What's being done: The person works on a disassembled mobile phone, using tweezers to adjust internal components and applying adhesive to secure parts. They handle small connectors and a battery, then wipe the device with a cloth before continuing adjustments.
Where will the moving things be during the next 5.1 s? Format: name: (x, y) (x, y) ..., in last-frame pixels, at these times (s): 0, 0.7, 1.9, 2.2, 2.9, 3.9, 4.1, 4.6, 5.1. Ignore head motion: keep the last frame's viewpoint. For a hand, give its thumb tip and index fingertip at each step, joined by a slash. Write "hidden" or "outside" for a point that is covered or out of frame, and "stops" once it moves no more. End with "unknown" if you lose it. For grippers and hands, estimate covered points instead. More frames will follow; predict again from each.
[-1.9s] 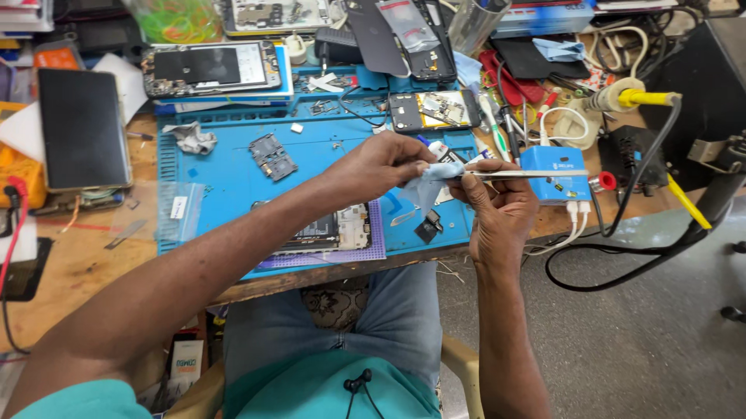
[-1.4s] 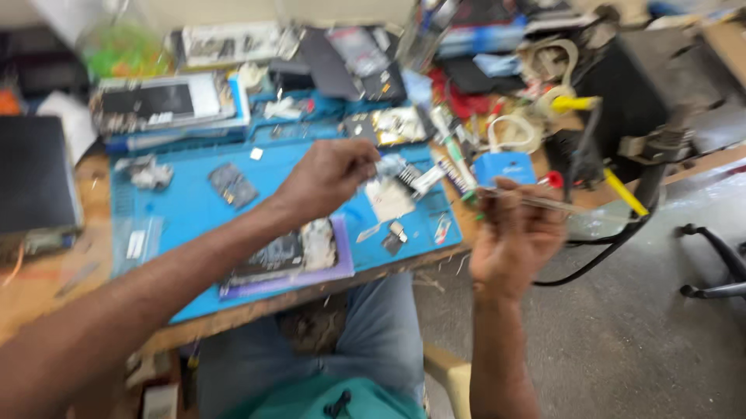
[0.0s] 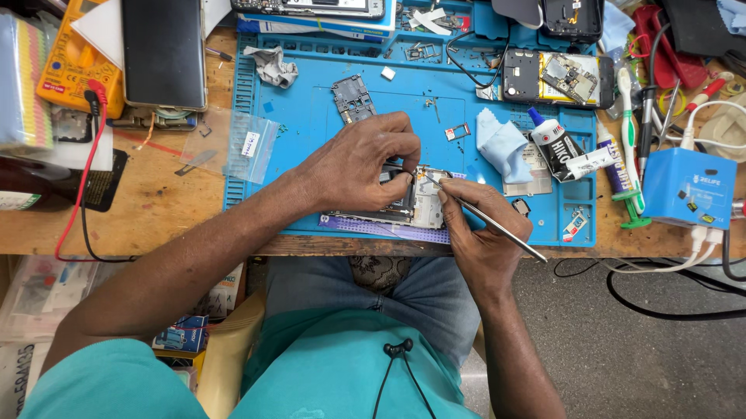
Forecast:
metal tweezers: (486, 218) (486, 215) (489, 215) (489, 214) (489, 217) (483, 220) (482, 220) (479, 224) (612, 170)
left hand: (400, 179)/(399, 175) (397, 178)/(417, 169) (401, 178)/(423, 170) (403, 181)/(431, 170) (403, 178)/(425, 171) (400, 187)/(413, 174) (398, 186)/(410, 175) (397, 185)/(411, 176) (395, 214)/(398, 170)
right hand: (443, 196)/(448, 185) (443, 195)/(447, 180) (446, 193)/(452, 180) (448, 192)/(454, 178) (451, 194)/(456, 183) (447, 201)/(452, 188) (446, 200)/(452, 189) (444, 202)/(449, 189) (566, 202)/(595, 169)

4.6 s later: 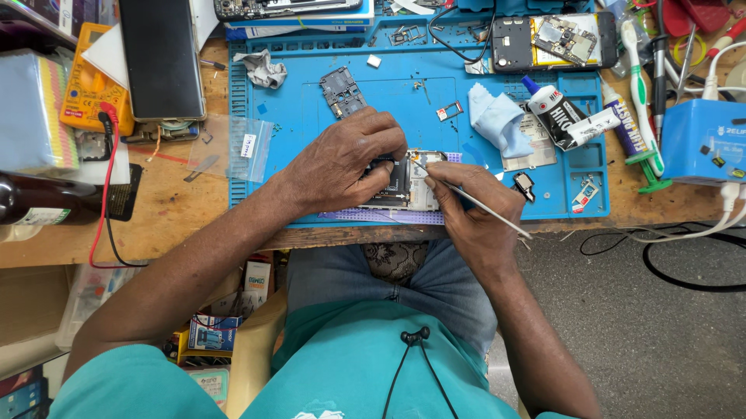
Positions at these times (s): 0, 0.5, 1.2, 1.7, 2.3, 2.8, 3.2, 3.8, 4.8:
metal tweezers: (473, 200) (610, 129) (564, 138) stops
phone motherboard with metal shields: (565, 41) (565, 41) (565, 41) (565, 41) (565, 41) (565, 41) (565, 41) (567, 36) (407, 125)
left hand: (380, 168)/(394, 157) (377, 196)/(377, 152) (346, 270)/(323, 197) (306, 228)/(291, 181) (163, 184)/(127, 156) (224, 194)/(198, 168) (230, 198)/(205, 172) (248, 194)/(221, 166) (354, 188)/(364, 153)
right hand: (429, 180)/(433, 166) (559, 168)/(589, 131) (422, 180)/(421, 154) (377, 136)/(381, 115) (315, 107)/(312, 53) (566, 57)/(574, 26) outside (568, 69)/(586, 7) (431, 122)/(423, 99)

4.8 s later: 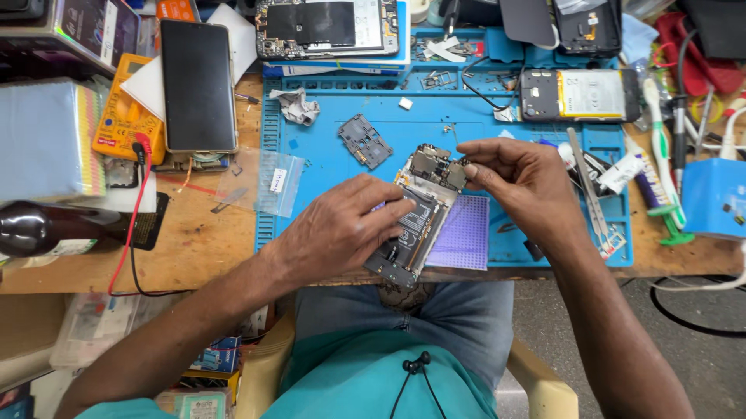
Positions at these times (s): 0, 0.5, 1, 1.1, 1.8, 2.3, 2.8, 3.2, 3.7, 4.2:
left hand: (397, 238)/(410, 206) (393, 230)/(400, 202) (390, 233)/(398, 202) (391, 233)/(399, 203) (389, 231)/(398, 202) (391, 230)/(399, 202) (389, 233)/(397, 204) (388, 231)/(399, 202) (390, 168)/(407, 140) (430, 164)/(428, 157)
right hand: (470, 172)/(462, 150) (464, 174)/(457, 156) (457, 174)/(453, 155) (458, 171)/(452, 154) (456, 173)/(451, 155) (455, 174)/(451, 161) (455, 177)/(451, 161) (447, 179)/(442, 157) (447, 237)/(449, 198) (410, 301)/(413, 276)

